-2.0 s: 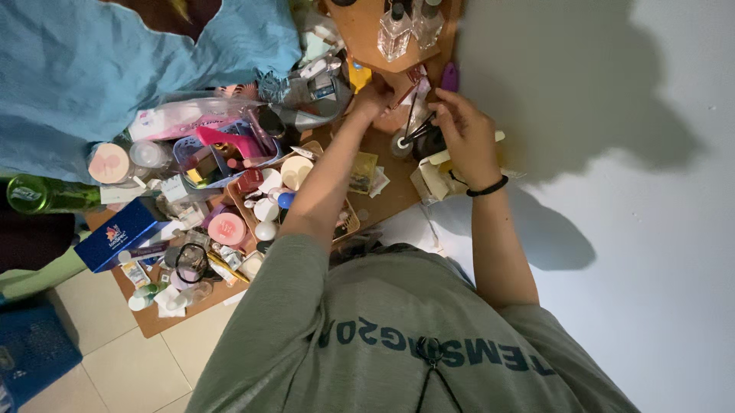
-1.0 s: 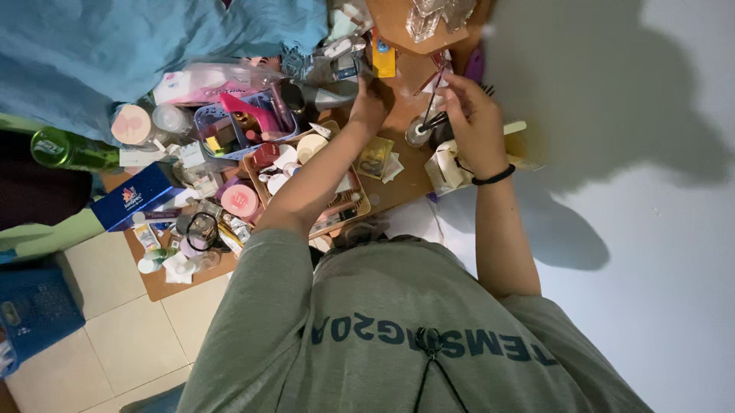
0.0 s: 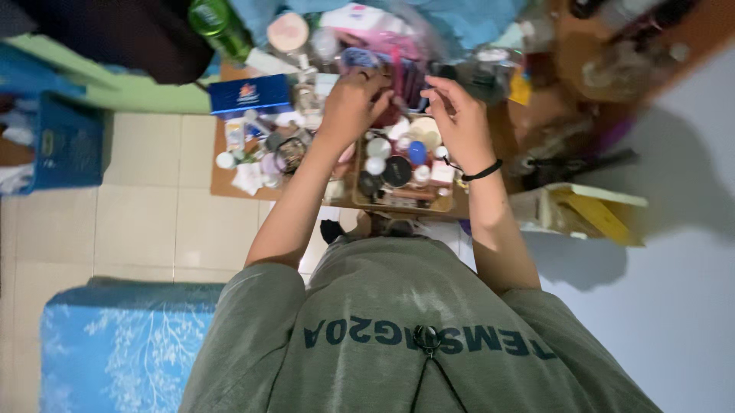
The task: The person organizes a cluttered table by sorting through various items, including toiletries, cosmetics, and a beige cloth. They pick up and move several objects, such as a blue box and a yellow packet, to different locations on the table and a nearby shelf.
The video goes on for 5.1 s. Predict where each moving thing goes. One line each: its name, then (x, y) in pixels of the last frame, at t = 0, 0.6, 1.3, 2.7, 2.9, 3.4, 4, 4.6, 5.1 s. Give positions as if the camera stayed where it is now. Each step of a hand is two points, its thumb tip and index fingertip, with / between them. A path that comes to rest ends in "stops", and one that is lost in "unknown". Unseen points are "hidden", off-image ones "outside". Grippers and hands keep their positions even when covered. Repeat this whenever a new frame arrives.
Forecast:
blue IonSpec box: (249, 95) (249, 95) (265, 96) (323, 71) (339, 78) (355, 76) stops
long white case: hidden hidden (196, 87) (196, 87) (196, 87) (196, 87) (203, 77) (177, 68) (147, 58)
left hand: (388, 95)/(383, 86) (227, 96)/(223, 76) (245, 124)/(237, 84) (232, 75)/(227, 54) (243, 110)/(246, 80) (259, 130)/(266, 87) (248, 131)/(254, 79) (239, 122)/(247, 71) (220, 118)/(227, 64)
right hand: (431, 97)/(429, 80) (317, 101)/(315, 86) (306, 93)/(305, 79) (331, 81)/(333, 78) (349, 86)/(345, 82) (364, 85)/(360, 76) stops

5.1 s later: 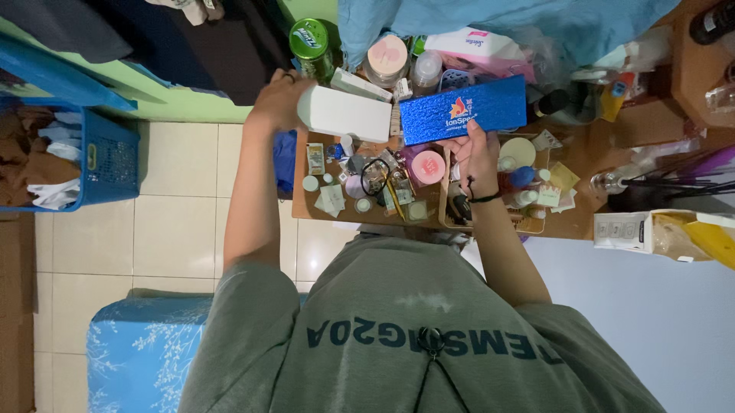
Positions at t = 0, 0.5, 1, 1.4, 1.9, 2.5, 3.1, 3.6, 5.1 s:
blue IonSpec box: (463, 110) (457, 114) (442, 127) (456, 142) (508, 153) (574, 173) (606, 175) (588, 184) (585, 135)
long white case: (346, 114) (312, 112) (327, 164) (521, 234) (658, 208) outside (712, 201) (623, 264) (658, 215)
left hand: (300, 136)/(315, 82) (263, 137)/(268, 76) (269, 150)/(272, 81) (355, 143)/(363, 69) (432, 155)/(456, 86) (500, 190)/(531, 125) (559, 191)/(541, 154) (581, 211)/(573, 198) (579, 154)/(567, 152)
right hand: (474, 121)/(466, 110) (467, 124)/(462, 113) (456, 139)/(446, 124) (469, 155)/(460, 137) (526, 168)/(507, 145) (599, 187)/(585, 163) (638, 177)/(604, 157) (621, 191)/(603, 189) (598, 204)/(577, 183)

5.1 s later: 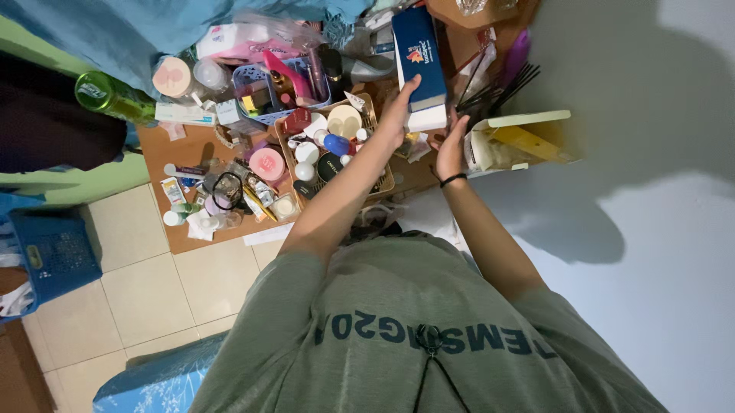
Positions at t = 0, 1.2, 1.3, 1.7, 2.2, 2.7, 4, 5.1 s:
blue IonSpec box: (419, 57) (440, 30) (441, 28) (439, 31) (443, 39) (437, 35) (448, 38) (446, 43)
long white case: (424, 116) (443, 89) (444, 85) (447, 79) (444, 85) (443, 86) (436, 68) (436, 68)
left hand: (416, 79)/(421, 81) (438, 48)/(435, 46) (439, 44)/(437, 42) (442, 38)/(425, 44) (445, 48)/(422, 50) (439, 47)/(421, 49) (437, 55)/(432, 46) (160, 126)/(168, 119)
right hand: (466, 119)/(450, 106) (461, 114)/(453, 103) (461, 113)/(453, 102) (459, 114)/(451, 104) (456, 114)/(453, 106) (452, 116)/(460, 108) (428, 126)/(420, 128) (275, 143)/(274, 137)

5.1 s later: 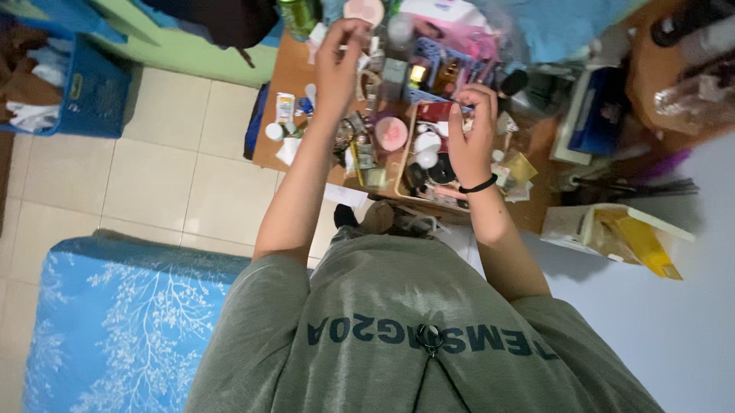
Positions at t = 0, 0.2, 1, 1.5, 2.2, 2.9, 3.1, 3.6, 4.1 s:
white and light blue carton: (341, 31) (341, 31) (341, 31) (341, 31) (350, 52) (333, 62) (327, 58) (325, 21) (335, 15)
small clear white-capped bottle: (311, 94) (311, 94) (317, 90) (326, 88) (352, 86) (356, 86) (353, 85) (354, 88) (356, 93)
left hand: (360, 34)/(367, 32) (301, 34)/(307, 32) (294, 89)/(293, 79) (304, 84)/(303, 74) (339, 58)/(346, 36) (316, 59)/(320, 42) (309, 75)/(309, 48) (329, 51)/(314, 27) (345, 39)/(322, 27)
right hand: (455, 105)/(461, 99) (423, 103)/(427, 96) (315, 100)/(318, 77) (323, 93)/(329, 79) (350, 90)/(361, 75) (355, 91)/(365, 77) (352, 90)/(362, 76) (353, 93)/(363, 78) (355, 99)/(364, 86)

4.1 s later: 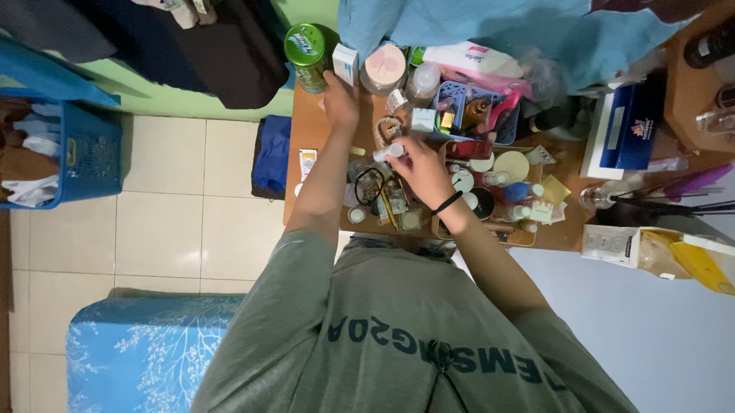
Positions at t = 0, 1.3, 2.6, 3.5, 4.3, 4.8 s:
white and light blue carton: (346, 64) (339, 53) (331, 46) stops
small clear white-capped bottle: (389, 153) (397, 152) (399, 154) (399, 153) (384, 139) (355, 104)
small white printed box: (397, 101) (397, 101) (371, 105) (338, 80) (326, 77) (326, 77)
left hand: (355, 85)/(331, 75) (349, 82)/(331, 67) (381, 114)/(363, 93) (344, 95)/(327, 85) (334, 113)/(329, 106) (334, 110)/(331, 104)
right hand: (389, 158)/(396, 143) (396, 158)/(405, 142) (397, 161)/(406, 144) (397, 160)/(405, 142) (383, 145)/(391, 129) (354, 109)/(358, 89)

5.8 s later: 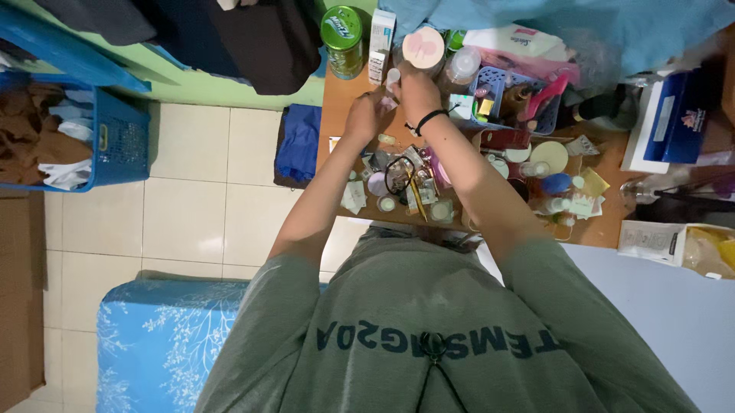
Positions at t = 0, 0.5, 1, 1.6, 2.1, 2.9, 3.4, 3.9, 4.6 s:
small pink wrapper: (388, 102) (394, 103) (452, 111) (476, 141) (583, 139) hidden hidden hidden hidden
beige cloth scrunchie: (425, 126) (425, 126) (417, 118) (409, 107) (401, 112) hidden hidden (686, 55) (669, 41)
left hand: (388, 107)/(387, 89) (394, 107)/(398, 97) (413, 121)/(414, 113) (405, 115)/(406, 103) (405, 116)/(401, 112) (601, 93)/(596, 89) (702, 82)/(709, 71) (676, 66)/(684, 57) (665, 43)/(659, 44)
right hand: (394, 86)/(402, 73) (401, 96)/(405, 83) (440, 107)/(445, 97) (475, 143)/(480, 135) (578, 128)/(577, 133) (637, 108)/(648, 97) (624, 117)/(623, 115) (612, 122)/(631, 111) (620, 112)/(624, 111)

